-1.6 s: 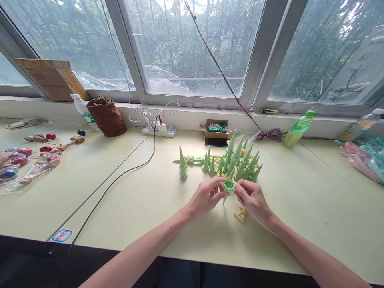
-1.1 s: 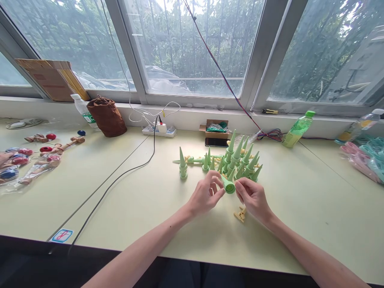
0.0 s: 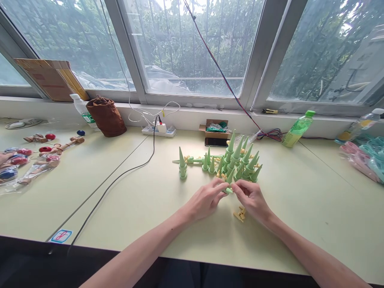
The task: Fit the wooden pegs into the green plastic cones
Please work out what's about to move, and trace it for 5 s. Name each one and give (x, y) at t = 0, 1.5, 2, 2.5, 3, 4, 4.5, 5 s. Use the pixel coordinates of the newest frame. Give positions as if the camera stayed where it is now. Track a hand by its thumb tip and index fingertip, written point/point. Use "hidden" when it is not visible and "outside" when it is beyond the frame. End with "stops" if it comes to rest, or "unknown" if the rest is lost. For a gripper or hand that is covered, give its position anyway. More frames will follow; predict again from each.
left hand: (225, 193)/(234, 188) (227, 191)/(234, 187) (224, 180)/(227, 199) (230, 193)/(229, 195) (225, 193)/(234, 184) (231, 193)/(227, 194) (228, 194)/(236, 187) (224, 186)/(224, 183)

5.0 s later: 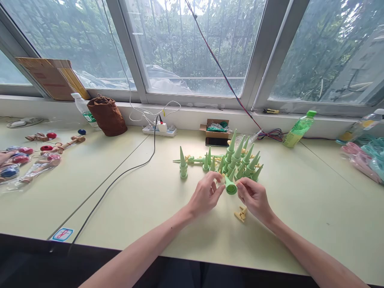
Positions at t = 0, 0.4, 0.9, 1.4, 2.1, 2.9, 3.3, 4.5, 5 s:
left hand: (225, 185)/(225, 183) (231, 188)/(228, 201) (233, 200)/(232, 194) (229, 187)/(225, 184) (233, 195)/(227, 195) (226, 184)/(224, 190) (231, 188)/(226, 197) (231, 185)/(228, 196) (233, 196)/(230, 193)

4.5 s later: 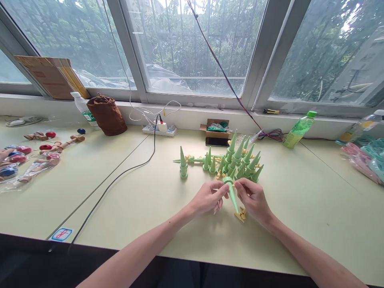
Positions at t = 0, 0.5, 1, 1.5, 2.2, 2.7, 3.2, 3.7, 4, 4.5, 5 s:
green plastic cone: (230, 190) (230, 191) (230, 190) (229, 190) (228, 187) (227, 187) (226, 187) (222, 184) stops
small wooden peg: hidden hidden hidden hidden hidden hidden hidden (243, 212) (242, 211) (241, 211) (237, 204)
left hand: (231, 185)/(228, 196) (233, 196)/(230, 193) (226, 191)/(231, 187) (231, 189)/(227, 198) (231, 194)/(234, 191) (232, 196)/(233, 195) (232, 195)/(233, 194) (224, 192)/(223, 193) (223, 192)/(221, 192) (226, 193)/(222, 190) (226, 191)/(222, 190)
right hand: (236, 184)/(237, 193) (236, 184)/(239, 198) (235, 183)/(240, 198) (235, 187)/(240, 199) (233, 187)/(238, 199) (231, 194)/(236, 203) (231, 193)/(235, 203) (236, 194)/(244, 201) (241, 215)/(240, 208) (242, 217)/(244, 213) (236, 205)/(242, 205)

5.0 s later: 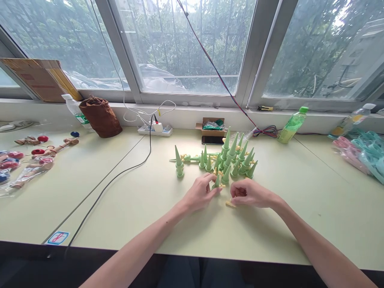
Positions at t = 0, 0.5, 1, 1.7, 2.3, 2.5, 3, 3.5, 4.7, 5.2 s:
small wooden peg: (232, 200) (231, 198) (231, 197) (226, 183) (225, 180) (225, 181) (225, 184) stops
left hand: (222, 188)/(218, 187) (221, 187)/(217, 188) (222, 188)/(216, 190) (219, 180)/(215, 185) (219, 179)/(218, 182) (220, 181)/(216, 185) (221, 184)/(215, 189) stops
right hand: (232, 201)/(238, 200) (233, 198)/(239, 195) (234, 197)/(235, 198) (229, 182)/(230, 187) (231, 180)/(227, 180) (230, 182)/(226, 181) (226, 185)/(224, 184) stops

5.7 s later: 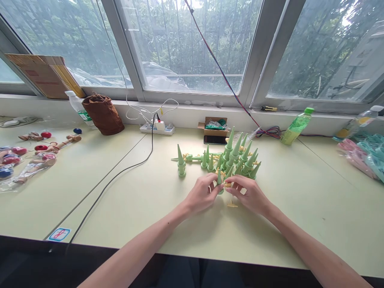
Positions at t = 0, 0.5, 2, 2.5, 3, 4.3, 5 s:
green plastic cone: (220, 182) (220, 183) (221, 183) (221, 183) (220, 184) (223, 183) (205, 173)
left hand: (223, 185)/(218, 190) (223, 186)/(221, 191) (225, 186)/(219, 190) (225, 188)/(223, 191) (224, 186)/(221, 190) (225, 188)/(224, 191) (204, 172)/(200, 178)
right hand: (228, 187)/(225, 185) (228, 186)/(225, 185) (230, 184)/(229, 186) (230, 184)/(234, 194) (229, 186)/(231, 191) (229, 186)/(236, 196) (231, 181)/(234, 193)

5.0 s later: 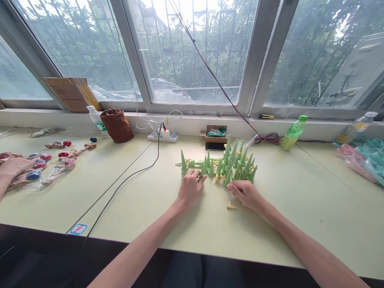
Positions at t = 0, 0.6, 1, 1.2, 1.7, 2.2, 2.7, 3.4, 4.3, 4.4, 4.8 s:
green plastic cone: (202, 171) (194, 168) (195, 172) stops
green plastic cone: (205, 164) (205, 164) (205, 164) (205, 164) (204, 165) (218, 185) (220, 185) (217, 181) (219, 184) stops
small wooden peg: (231, 208) (231, 208) (231, 208) (231, 208) (231, 208) (228, 199) (228, 196) (226, 183) (227, 181) (225, 184) (225, 184)
left hand: (206, 176)/(202, 181) (199, 173)/(197, 174) (202, 173)/(204, 175) (204, 171)/(209, 165) (205, 170)/(209, 162) (220, 187)/(224, 185) (220, 189)/(221, 180) (219, 175)/(218, 179) (221, 177)/(215, 183) stops
right hand: (230, 183)/(233, 195) (229, 185)/(235, 197) (228, 185)/(236, 196) (228, 185)/(236, 196) (225, 199)/(228, 195) (226, 198)/(228, 199) (227, 197)/(227, 197) (229, 186)/(227, 188) (232, 183)/(231, 184) (231, 185)/(230, 185) (230, 186)/(229, 185)

